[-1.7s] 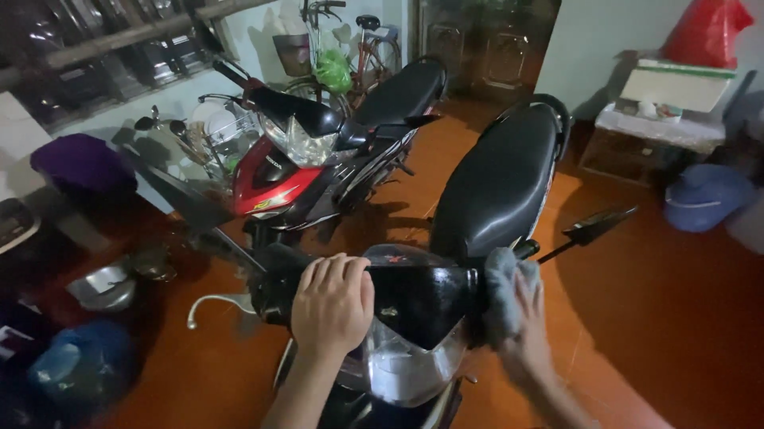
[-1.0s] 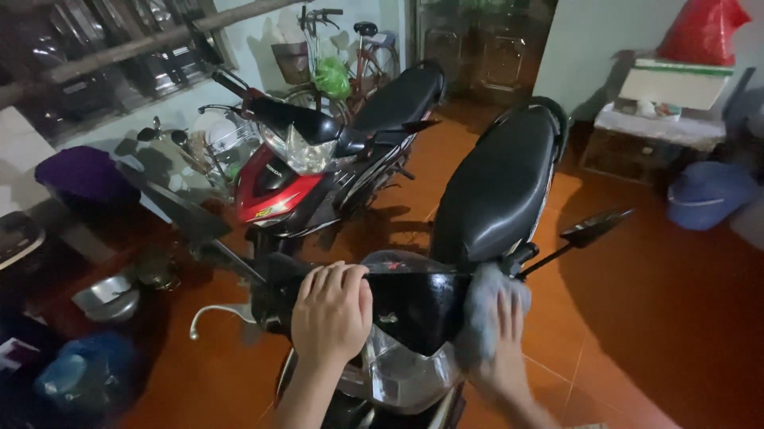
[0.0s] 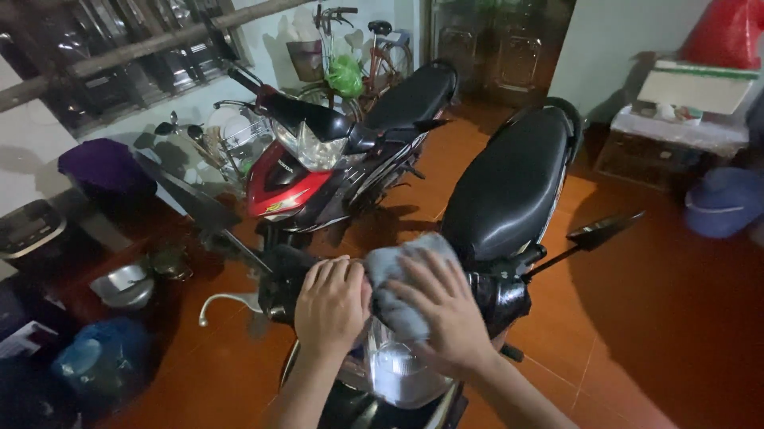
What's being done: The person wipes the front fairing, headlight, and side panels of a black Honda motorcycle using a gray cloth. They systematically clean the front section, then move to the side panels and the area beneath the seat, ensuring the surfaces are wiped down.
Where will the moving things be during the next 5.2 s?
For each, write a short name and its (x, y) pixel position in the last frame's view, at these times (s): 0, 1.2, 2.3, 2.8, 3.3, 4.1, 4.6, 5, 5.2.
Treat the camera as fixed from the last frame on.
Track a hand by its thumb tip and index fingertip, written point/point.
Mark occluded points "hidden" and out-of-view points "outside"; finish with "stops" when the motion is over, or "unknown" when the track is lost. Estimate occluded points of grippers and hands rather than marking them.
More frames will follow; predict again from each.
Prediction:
blue-gray cloth: (408, 284) (459, 292) (530, 211) (498, 176) (534, 156) (513, 156) (528, 169) (547, 205) (545, 242)
left hand: (365, 275)/(361, 266) (366, 271)/(371, 261) (514, 195)/(472, 192) (484, 177)/(449, 193) (514, 161)/(492, 174) (501, 154)/(478, 169) (526, 175)/(505, 191) (536, 200)/(509, 217) (526, 247)/(529, 245)
right hand: (408, 332)/(396, 277) (453, 360)/(452, 275) (540, 180)/(505, 197) (513, 157)/(514, 148) (549, 144)/(532, 134) (523, 146)/(513, 144) (536, 166)/(527, 160) (547, 197)/(541, 191) (550, 228)/(539, 223)

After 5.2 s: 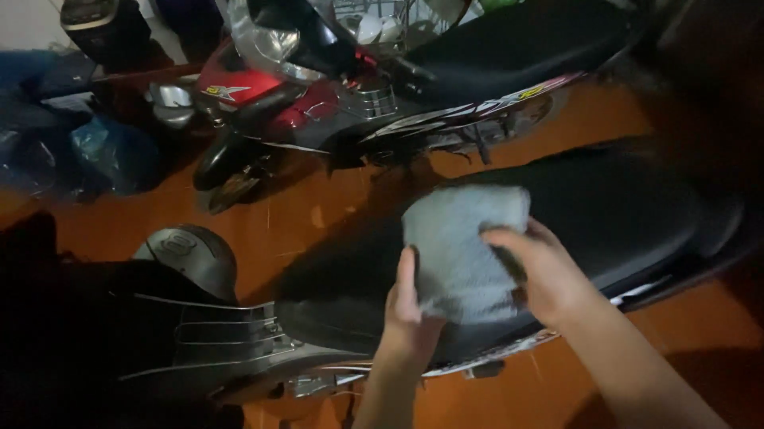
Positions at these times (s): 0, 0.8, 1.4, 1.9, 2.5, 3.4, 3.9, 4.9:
blue-gray cloth: (463, 253) (431, 355) (420, 331) (323, 318) (403, 281) (402, 281) (401, 274) (394, 301)
left hand: (410, 242)/(443, 242) (387, 360)/(371, 304) (415, 356)/(423, 308) (351, 332)/(330, 317) (423, 299)/(418, 279) (417, 297)/(414, 282) (415, 306)/(429, 277) (405, 323)/(420, 300)
right hand: (484, 229)/(486, 209) (441, 342)/(432, 281) (424, 314)/(425, 278) (439, 305)/(441, 287) (459, 316)/(470, 266) (467, 307)/(469, 277) (467, 304)/(471, 272) (467, 303)/(479, 267)

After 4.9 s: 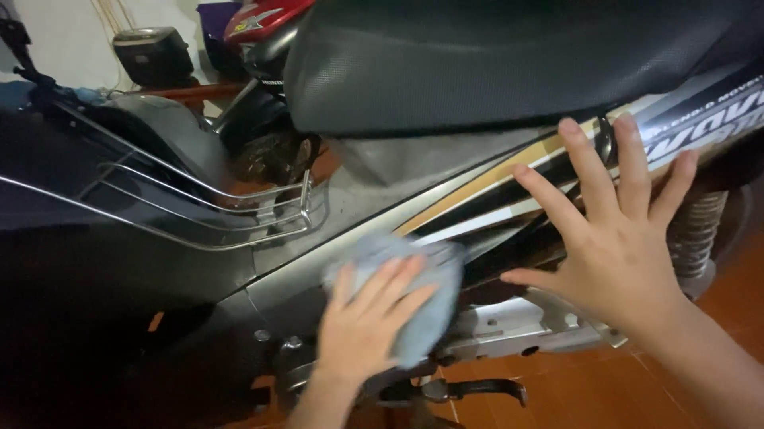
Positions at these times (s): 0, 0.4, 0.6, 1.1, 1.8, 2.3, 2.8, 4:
blue-gray cloth: (400, 290) (421, 254) (299, 309) (322, 296) (379, 278) (341, 289) (287, 310) (385, 263)
left hand: (418, 345)/(436, 279) (446, 320)/(449, 240) (343, 324)/(325, 281) (362, 333)/(350, 276) (405, 320)/(408, 255) (378, 315)/(378, 263) (335, 332)/(324, 285) (412, 316)/(401, 238)

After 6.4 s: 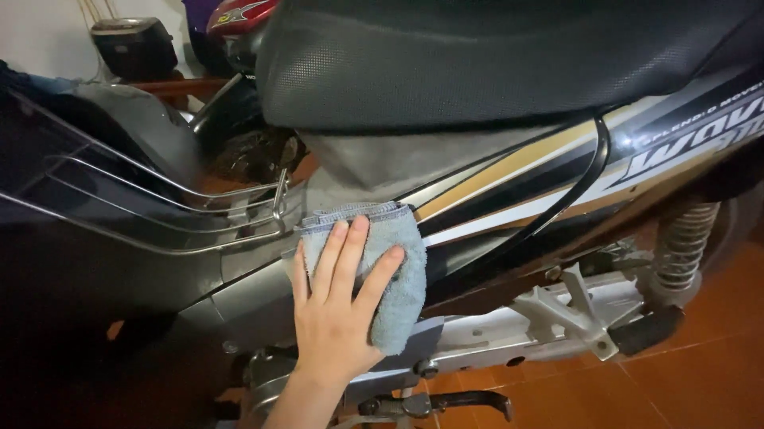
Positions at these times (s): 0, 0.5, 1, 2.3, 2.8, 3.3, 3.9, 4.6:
blue-gray cloth: (364, 272) (377, 257) (368, 258) (354, 287) (448, 283) (468, 268) (338, 298) (418, 238)
left hand: (402, 302)/(397, 250) (419, 322)/(403, 232) (419, 299)/(392, 229) (399, 315)/(372, 257) (474, 373)/(496, 253) (472, 369)/(517, 244) (353, 288)/(325, 261) (462, 314)/(446, 194)

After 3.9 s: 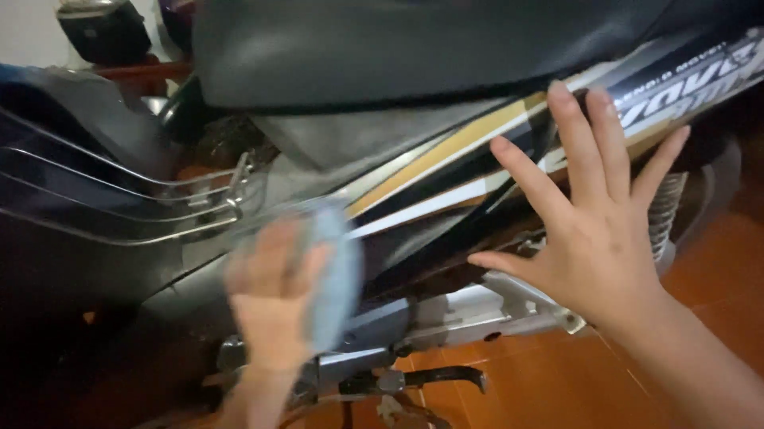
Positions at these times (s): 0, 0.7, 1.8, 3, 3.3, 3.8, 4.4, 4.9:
blue-gray cloth: (304, 272) (381, 210) (605, 148) (526, 196) (655, 124) (632, 131) (559, 184) (672, 115)
left hand: (320, 262)/(289, 235) (429, 284)/(400, 163) (240, 215)/(219, 186) (241, 220)/(235, 217) (243, 221)/(230, 214) (243, 220)/(230, 217) (243, 218)/(237, 222) (246, 217)/(236, 244)
right hand: (475, 260)/(492, 138) (478, 223)/(493, 179) (551, 219)/(606, 117) (486, 283)/(501, 192) (571, 177)/(638, 101) (602, 203)/(627, 121) (511, 231)/(534, 178) (604, 180)/(638, 111)

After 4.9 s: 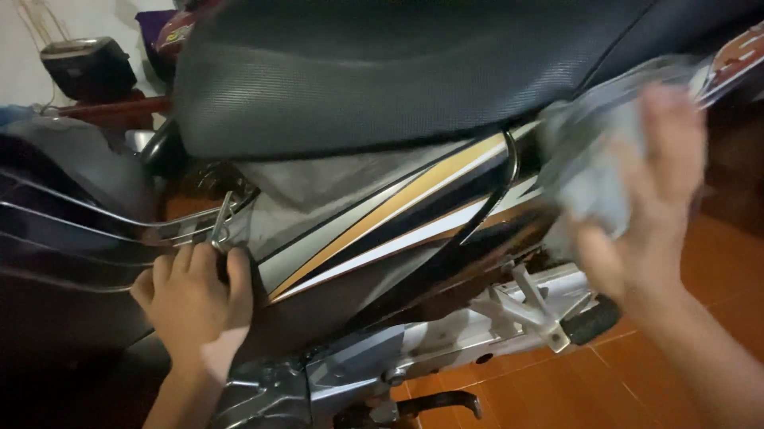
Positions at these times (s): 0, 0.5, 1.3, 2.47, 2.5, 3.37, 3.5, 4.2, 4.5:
blue-gray cloth: (615, 153) (561, 170) (594, 161) (461, 255) (497, 234) (465, 229) (505, 189) (484, 259) (427, 290)
left hand: (230, 257)/(221, 284) (236, 255)/(218, 271) stops
right hand: (563, 211)/(585, 150) (504, 238)/(539, 164) (553, 228)/(567, 143) (424, 307)/(427, 253) (462, 284)/(467, 221) (436, 256)/(428, 214) (473, 241)/(476, 176) (479, 277)/(464, 251) (426, 289)/(432, 277)

